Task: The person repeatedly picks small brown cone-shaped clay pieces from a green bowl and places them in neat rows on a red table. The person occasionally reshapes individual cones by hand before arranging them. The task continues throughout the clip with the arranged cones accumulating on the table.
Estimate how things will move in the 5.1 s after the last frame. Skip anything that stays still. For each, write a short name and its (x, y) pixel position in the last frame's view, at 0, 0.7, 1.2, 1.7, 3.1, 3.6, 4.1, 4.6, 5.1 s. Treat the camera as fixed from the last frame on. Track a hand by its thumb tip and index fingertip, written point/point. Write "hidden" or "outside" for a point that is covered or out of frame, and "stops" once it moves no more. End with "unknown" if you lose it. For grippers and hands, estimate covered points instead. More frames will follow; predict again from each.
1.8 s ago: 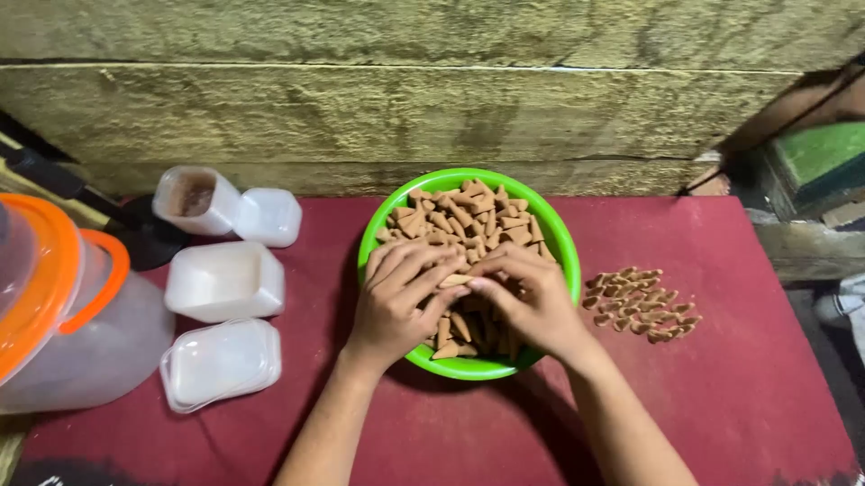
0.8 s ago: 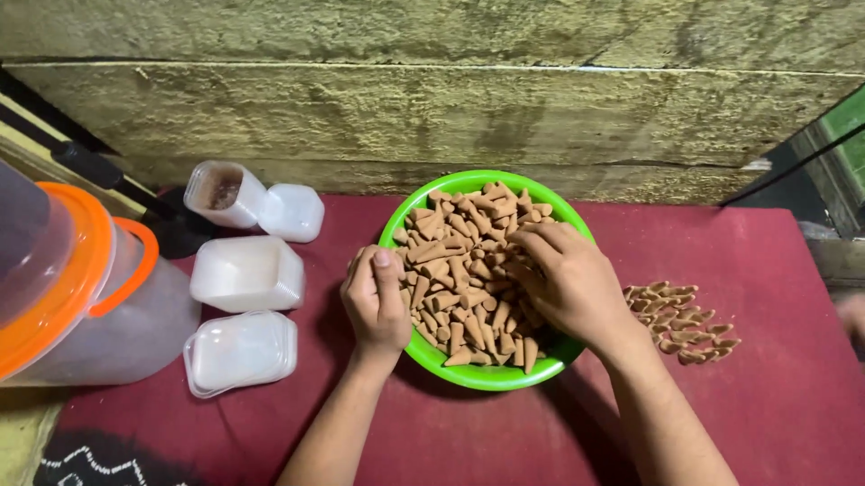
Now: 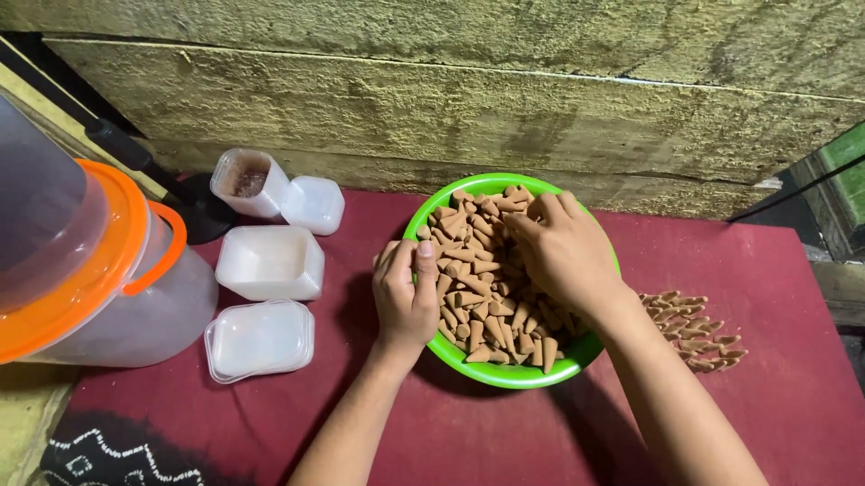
brown clay cone: hidden hidden hidden hidden hidden (774, 294) (747, 306) (788, 275) (731, 297)
brown clay cone: hidden hidden hidden hidden (778, 394) (743, 337) stops
brown clay cone: hidden hidden hidden hidden (832, 435) (821, 392) (811, 355) (810, 359) (767, 359)
left hand: (421, 243)/(429, 275) (421, 236)/(411, 249) (424, 241)/(408, 256) (420, 240)/(397, 253) (678, 419)/(672, 428) (757, 314)/(758, 308) (719, 321)/(724, 315) (789, 274)/(779, 277) (730, 296)/(729, 296)
right hand: (521, 237)/(517, 224) (504, 231)/(495, 218) (470, 242)/(467, 227) (493, 259)/(496, 239) (787, 402)/(786, 394) (751, 344)/(749, 334) (795, 361)/(797, 326) (781, 352)/(806, 343) (759, 370)/(791, 332)

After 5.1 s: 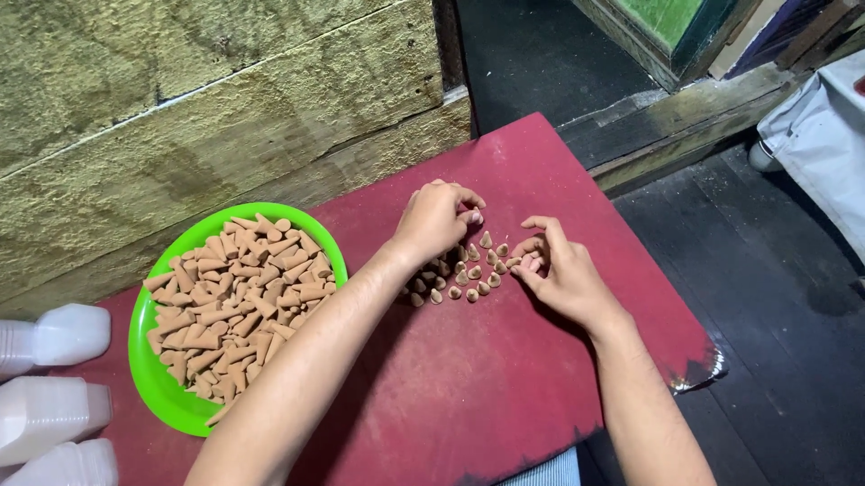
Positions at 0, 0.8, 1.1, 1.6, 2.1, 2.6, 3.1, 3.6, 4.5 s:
brown clay cone: hidden hidden hidden hidden hidden hidden (200, 313) (301, 382) (518, 293)
brown clay cone: hidden hidden hidden hidden hidden hidden (190, 333) (202, 433) (425, 338)
left hand: (475, 217)/(477, 216) (417, 288)/(421, 280) (307, 452)/(307, 467) (84, 363)/(94, 357) (97, 360)/(108, 347) (101, 359)/(111, 347) (112, 361)/(113, 351) (197, 443)/(181, 448) (429, 351)/(418, 340)
right hand: (520, 273)/(522, 228) (549, 259)/(532, 225) (549, 251)/(529, 242) (263, 355)/(234, 347) (230, 310)/(229, 290) (225, 318)/(225, 297) (189, 331)/(186, 308) (286, 404)/(287, 384) (512, 302)/(518, 293)

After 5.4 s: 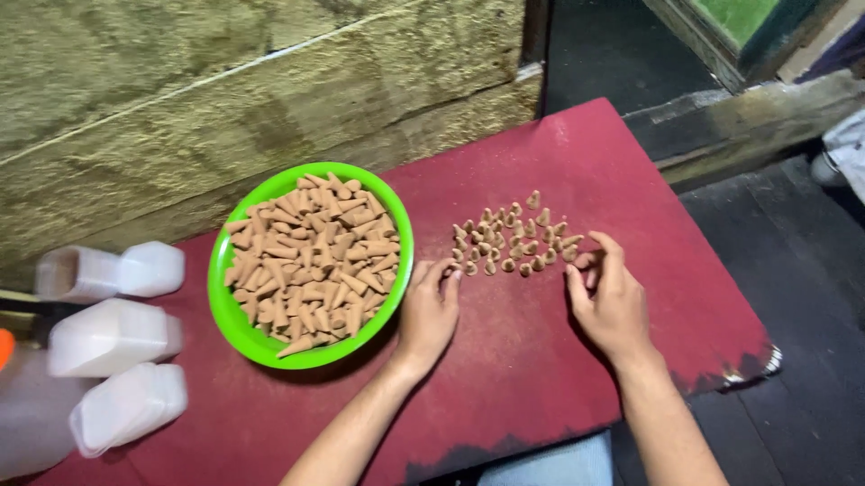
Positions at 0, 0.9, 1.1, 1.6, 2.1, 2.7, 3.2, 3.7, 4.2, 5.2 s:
brown clay cone: (584, 259) (568, 251) stops
left hand: (457, 273)/(456, 261) (334, 319)/(342, 286) (305, 272)/(314, 255) (348, 310)/(365, 294) (343, 301)/(355, 289) (365, 308)/(368, 258) (355, 304)/(349, 295) (361, 306)/(363, 291) (355, 307)/(363, 270) (454, 373)/(454, 363)
right hand: (573, 272)/(592, 235) (580, 265)/(604, 229) (580, 264)/(603, 230) (584, 262)/(602, 232) (582, 261)/(600, 233) (580, 263)/(596, 234) (578, 262)/(592, 237) (578, 262)/(592, 236) (579, 262)/(594, 236) (503, 357)/(503, 339)

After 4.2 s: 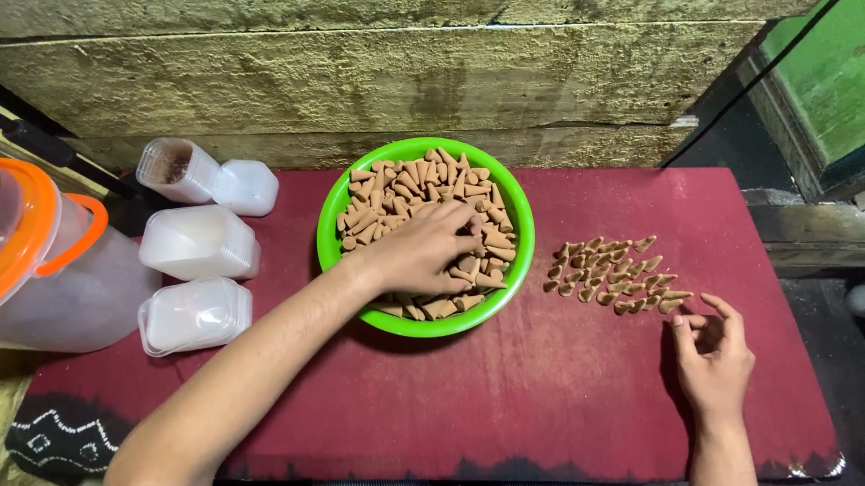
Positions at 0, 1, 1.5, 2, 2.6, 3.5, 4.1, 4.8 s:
brown clay cone: hidden (542, 382) (556, 370) (557, 387) (598, 302) hidden hidden hidden
brown clay cone: hidden hidden hidden hidden hidden hidden (497, 267) (580, 275)
left hand: (463, 292)/(477, 258) (559, 389)/(562, 379) (554, 378)/(558, 360) (546, 380)/(549, 370) (534, 347)/(519, 365) (360, 213)/(361, 216) (334, 204)/(335, 216) (335, 207)/(336, 214)
right hand: (679, 317)/(702, 297) (600, 387)/(606, 370) (562, 373)/(561, 366) (572, 384)/(575, 381) (595, 305)/(608, 299) (502, 267)/(518, 262) (495, 264)/(522, 271) (595, 276)/(600, 281)

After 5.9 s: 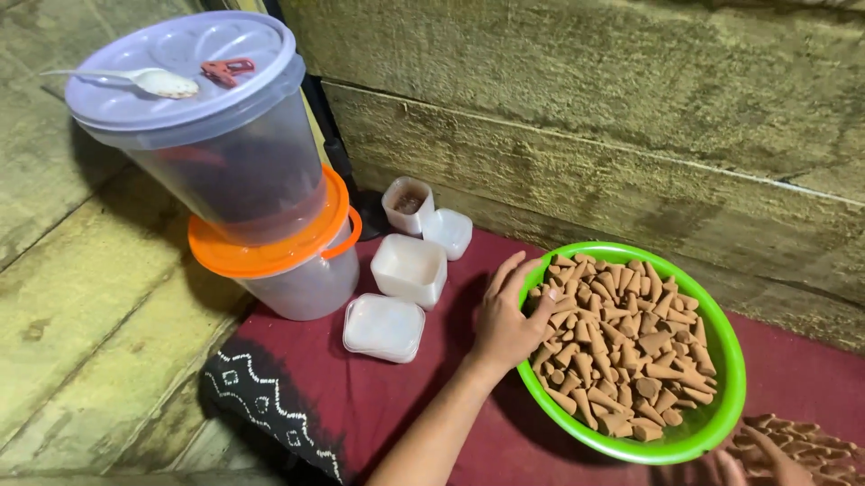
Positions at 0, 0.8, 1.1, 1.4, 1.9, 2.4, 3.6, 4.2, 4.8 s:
green plastic bowl of clay cones: (629, 352) (631, 395) outside outside outside stops
left hand: (551, 294)/(542, 263) (521, 323)/(522, 298) (494, 437)/(494, 406) (516, 454)/(500, 413) outside outside (530, 451)/(551, 466) outside/(563, 466) (531, 438)/(569, 437)
right hand: (713, 448)/(739, 421) (689, 485)/(775, 423) outside outside outside outside outside (628, 449)/(618, 403) (614, 476)/(606, 443)

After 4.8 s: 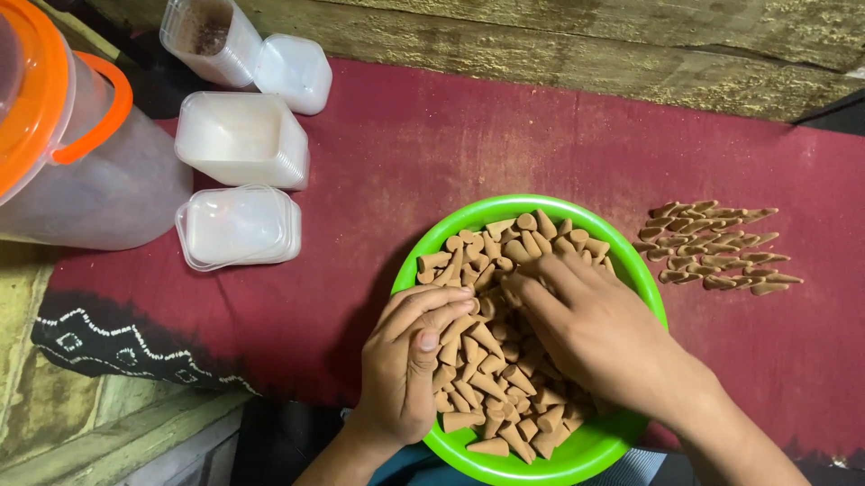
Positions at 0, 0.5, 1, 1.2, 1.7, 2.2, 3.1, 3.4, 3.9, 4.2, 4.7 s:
brown clay cone: hidden hidden hidden (499, 290) (510, 347) (507, 343) (712, 300) (698, 290) (707, 294) stops
left hand: (422, 329)/(474, 304) (430, 327)/(474, 306) (441, 326)/(456, 296) (453, 326)/(455, 294) (499, 370)/(486, 340) (475, 339)/(494, 340) (464, 326)/(465, 326) (458, 325)/(464, 325) (468, 335)/(472, 333) (448, 320)/(454, 314) (417, 319)/(411, 293)
right hand: (529, 318)/(518, 288) (534, 264)/(520, 240) (512, 239)/(520, 234) (514, 306)/(503, 288) (513, 365)/(519, 338) (513, 365)/(527, 351) (707, 303)/(717, 297) (697, 296)/(709, 293) (679, 319)/(695, 310) (532, 280)/(520, 257) (491, 235)/(516, 243)

